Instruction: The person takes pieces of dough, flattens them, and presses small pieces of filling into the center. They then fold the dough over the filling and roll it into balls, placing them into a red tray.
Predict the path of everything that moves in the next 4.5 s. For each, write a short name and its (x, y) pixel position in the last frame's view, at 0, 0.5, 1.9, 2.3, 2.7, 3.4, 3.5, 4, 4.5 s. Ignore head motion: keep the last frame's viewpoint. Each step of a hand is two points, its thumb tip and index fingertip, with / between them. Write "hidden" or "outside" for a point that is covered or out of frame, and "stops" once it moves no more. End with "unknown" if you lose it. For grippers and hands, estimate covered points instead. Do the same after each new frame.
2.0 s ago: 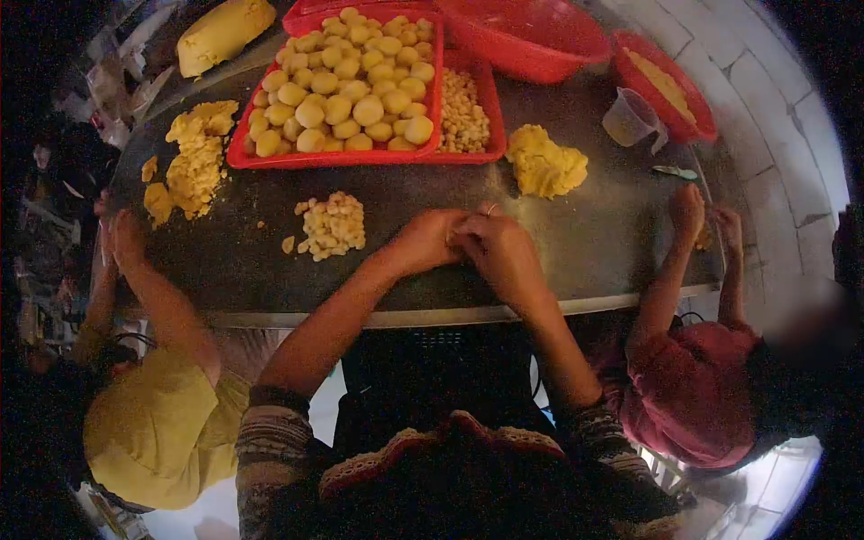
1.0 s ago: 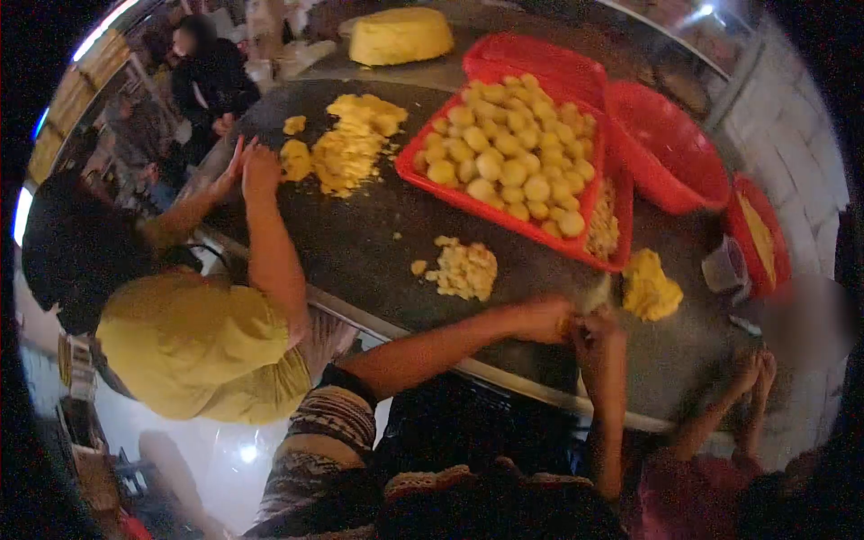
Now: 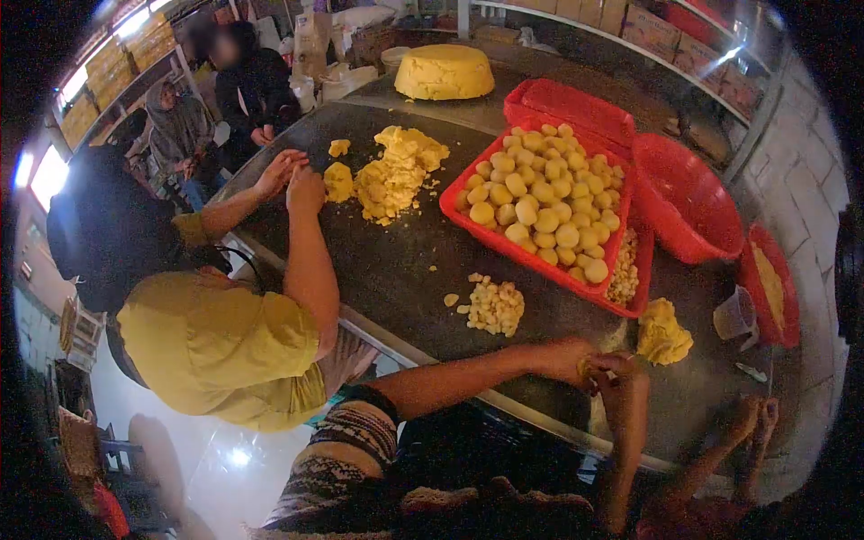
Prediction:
yellow dough ball: (586, 367) hidden hidden (589, 346) (590, 345) (592, 343) (592, 342) (595, 342) hidden
left hand: (581, 387)/(603, 371) (576, 375)/(595, 366) (607, 362)/(592, 367) (607, 352)/(600, 360) (607, 341)/(598, 354) (607, 342)/(600, 353) (609, 347)/(607, 353) (609, 350)/(602, 357) (612, 353)/(608, 350)
right hand: (592, 375)/(592, 366) (596, 377)/(591, 358) (659, 356)/(668, 338) (650, 356)/(654, 352) (659, 358)/(658, 354) (675, 353)/(666, 342) (679, 347)/(668, 340) (697, 354)/(681, 340) (653, 361)/(658, 352)

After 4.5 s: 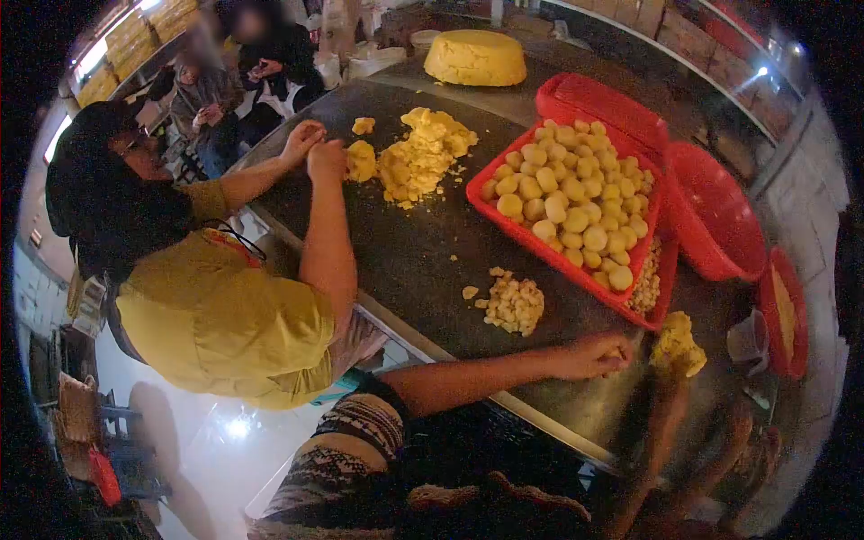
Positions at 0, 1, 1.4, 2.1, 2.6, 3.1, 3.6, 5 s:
yellow dough ball: hidden hidden (589, 386) (616, 403) (513, 207) stops
left hand: (628, 365)/(625, 361) (580, 412)/(606, 392) (585, 407)/(611, 382) (614, 419)/(632, 400) (531, 243)/(527, 228) (476, 296)/(475, 285) (577, 407)/(585, 392) (633, 406)/(649, 390)
right hand: (665, 377)/(672, 368) (696, 378)/(689, 370) (700, 385)/(688, 379) (714, 395)/(703, 393) (714, 393)/(697, 410) (714, 389)/(697, 406) stops

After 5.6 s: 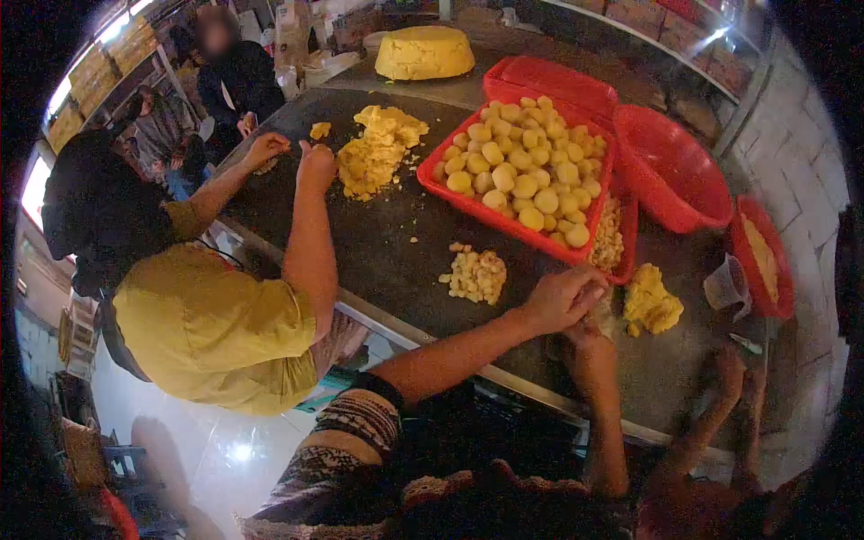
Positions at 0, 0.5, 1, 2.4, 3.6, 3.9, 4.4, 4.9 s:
left hand: (599, 292)/(598, 284) (599, 286)/(599, 277) (594, 342)/(598, 338) (595, 347)/(607, 337) (590, 361)/(597, 345) (597, 353)/(604, 338) (583, 361)/(603, 343) (586, 350)/(601, 335)
right hand: (570, 342)/(565, 327) (570, 344)/(570, 331) (612, 334)/(617, 317) (595, 337)/(597, 324) (602, 342)/(603, 335) (604, 336)/(606, 332) (598, 334)/(598, 330) (607, 336)/(605, 322)

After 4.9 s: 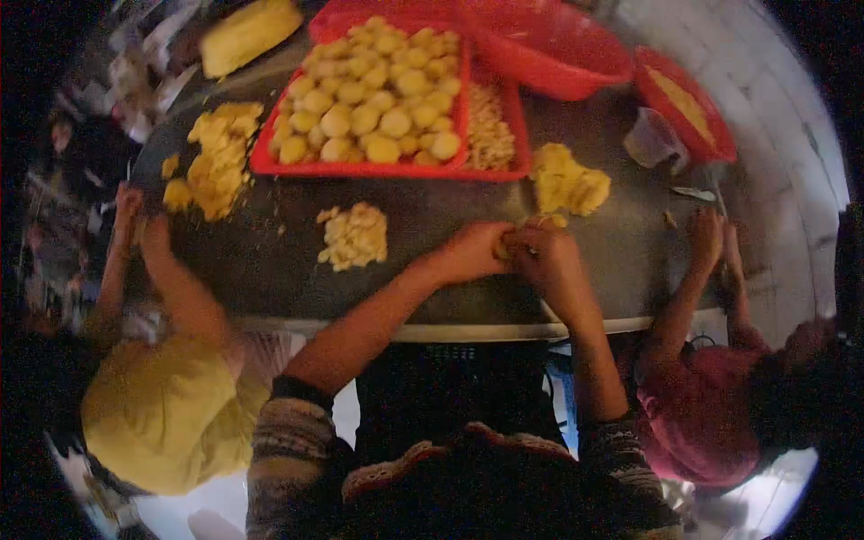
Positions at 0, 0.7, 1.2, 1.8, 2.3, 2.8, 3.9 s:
yellow dough ball: (506, 247) (501, 247) (499, 230) (496, 209) (508, 237) (501, 234) (525, 239)
left hand: (512, 267)/(523, 244) (512, 270)/(520, 238) (515, 255)/(514, 241) (490, 186)/(517, 212) (520, 255)/(523, 228) (506, 251)/(515, 226) (507, 255)/(514, 243)
right hand: (527, 247)/(518, 233) (521, 254)/(516, 241) (520, 254)/(506, 237) (568, 229)/(568, 219) (524, 230)/(523, 218) (528, 245)/(520, 230) (525, 260)/(506, 243)

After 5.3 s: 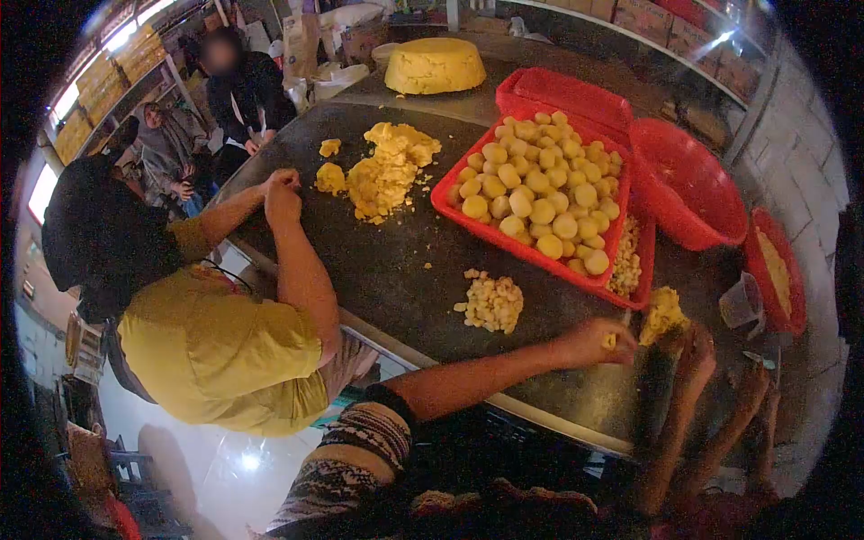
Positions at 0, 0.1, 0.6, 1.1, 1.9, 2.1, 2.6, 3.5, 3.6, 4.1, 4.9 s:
yellow dough ball: (609, 340) (609, 340) (609, 337) (608, 331) (608, 334) (608, 335) (607, 335) hidden hidden hidden (603, 365)
left hand: (629, 353)/(625, 347) (627, 351)/(619, 350) (630, 341)/(623, 350) (627, 332)/(621, 338) (630, 341)/(625, 343) (627, 331)/(619, 349) (630, 341)/(626, 342) (626, 342)/(616, 351) (627, 342)/(618, 348) (627, 347)/(622, 348) (605, 378)/(620, 358)
right hand: (691, 340)/(695, 327) (689, 337)/(693, 327) (667, 353)/(671, 347) (663, 352)/(669, 348) (644, 367)/(647, 355) (646, 384)/(652, 355) (701, 359)/(687, 346) (705, 351)/(691, 346) (704, 351)/(691, 346) (704, 350)/(690, 349) (707, 352)/(693, 364)

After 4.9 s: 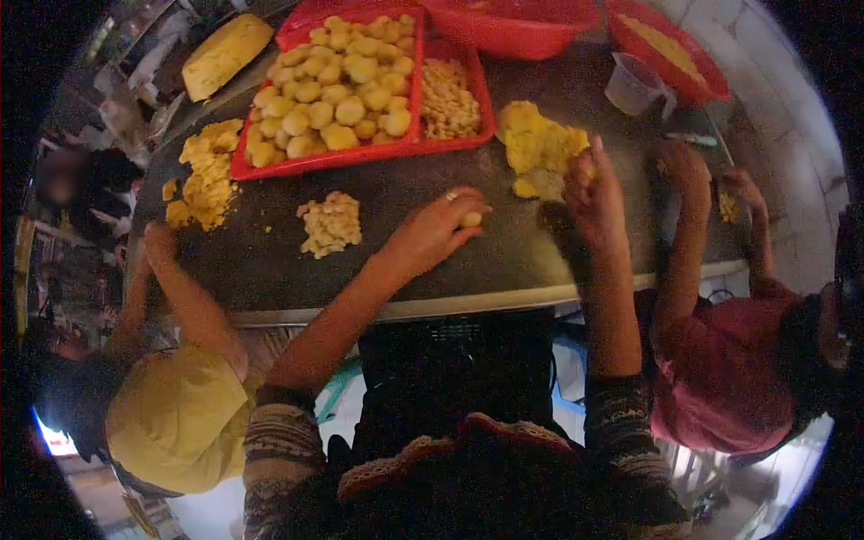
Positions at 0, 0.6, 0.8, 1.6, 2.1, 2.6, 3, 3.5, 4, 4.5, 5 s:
yellow dough ball: (470, 219) (465, 228) (463, 229) (320, 93) hidden hidden hidden hidden hidden hidden hidden
yellow dough piece: (589, 173) (590, 172) (591, 172) (587, 172) hidden hidden hidden (574, 166) (585, 174) (586, 177) (431, 243)
pale filling piece: hidden hidden hidden hidden (301, 211) (340, 218) (377, 226) (430, 238) (439, 247) hidden hidden
left hand: (480, 232)/(487, 202) (469, 249)/(478, 211) (471, 241)/(476, 209) (341, 90)/(331, 73) (298, 213)/(299, 201) (307, 218)/(317, 201) (425, 250)/(440, 236) (436, 269)/(437, 247) (509, 219)/(515, 190) (507, 223)/(511, 201) (439, 162)/(442, 153)
right hand: (598, 145)/(588, 166) (597, 144)/(586, 163) (598, 144)/(586, 163) (597, 146)/(586, 161) (580, 145)/(572, 160) (571, 145)/(564, 159) (575, 150)/(567, 162) (593, 145)/(575, 144) (607, 140)/(592, 162) (602, 141)/(596, 172) (447, 235)/(434, 225)

